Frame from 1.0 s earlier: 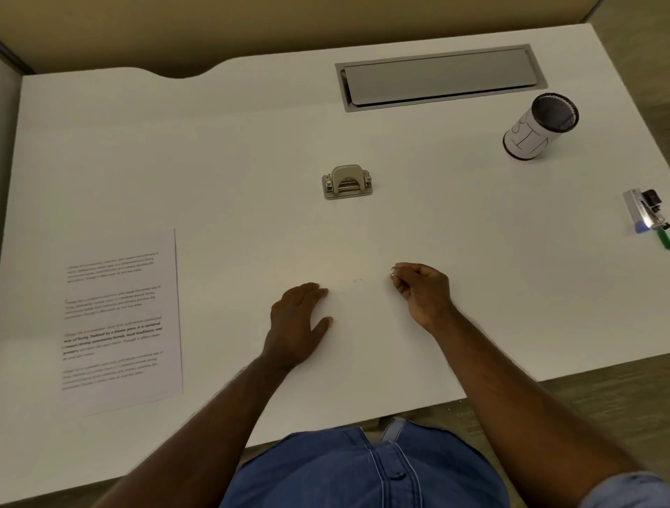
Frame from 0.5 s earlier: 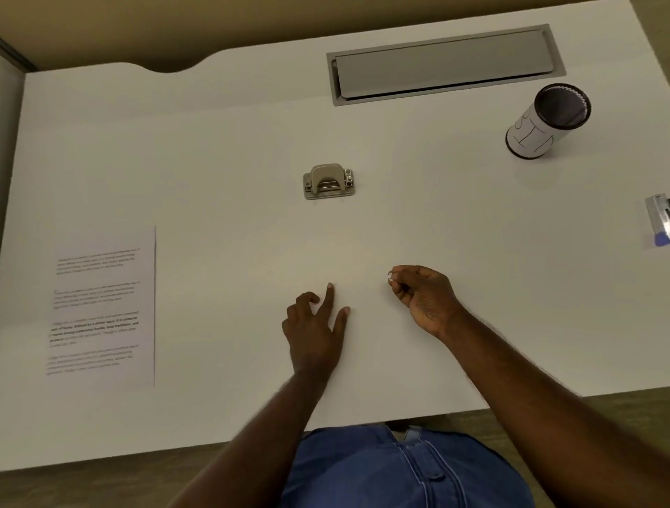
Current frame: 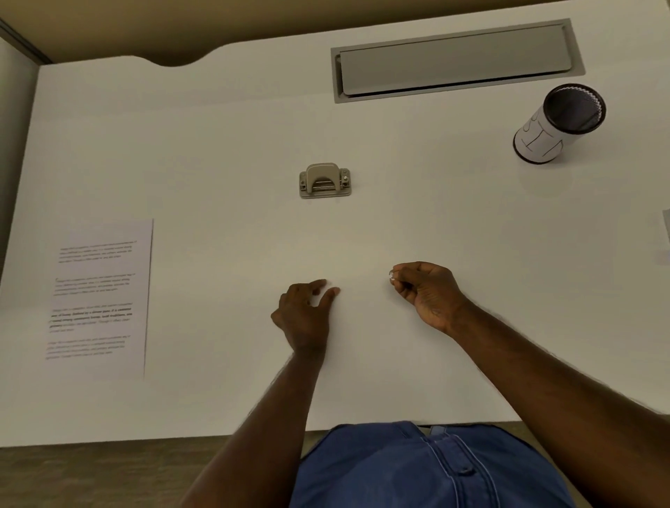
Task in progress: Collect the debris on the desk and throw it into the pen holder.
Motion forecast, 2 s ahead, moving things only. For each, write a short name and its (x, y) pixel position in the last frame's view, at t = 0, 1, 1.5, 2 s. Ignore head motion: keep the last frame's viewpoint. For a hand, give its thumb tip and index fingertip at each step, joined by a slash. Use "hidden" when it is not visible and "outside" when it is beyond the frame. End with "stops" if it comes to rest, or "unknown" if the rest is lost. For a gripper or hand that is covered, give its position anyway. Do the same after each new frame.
small bunch of white paper scraps: (392, 275) (401, 284) (500, 218) (589, 98)
left hand: (335, 287)/(326, 282) (319, 274)/(319, 280) (392, 207)/(394, 216) (584, 72)/(586, 82)
right hand: (394, 276)/(395, 271) (404, 286)/(405, 280) (506, 216)/(513, 211) (600, 95)/(591, 93)

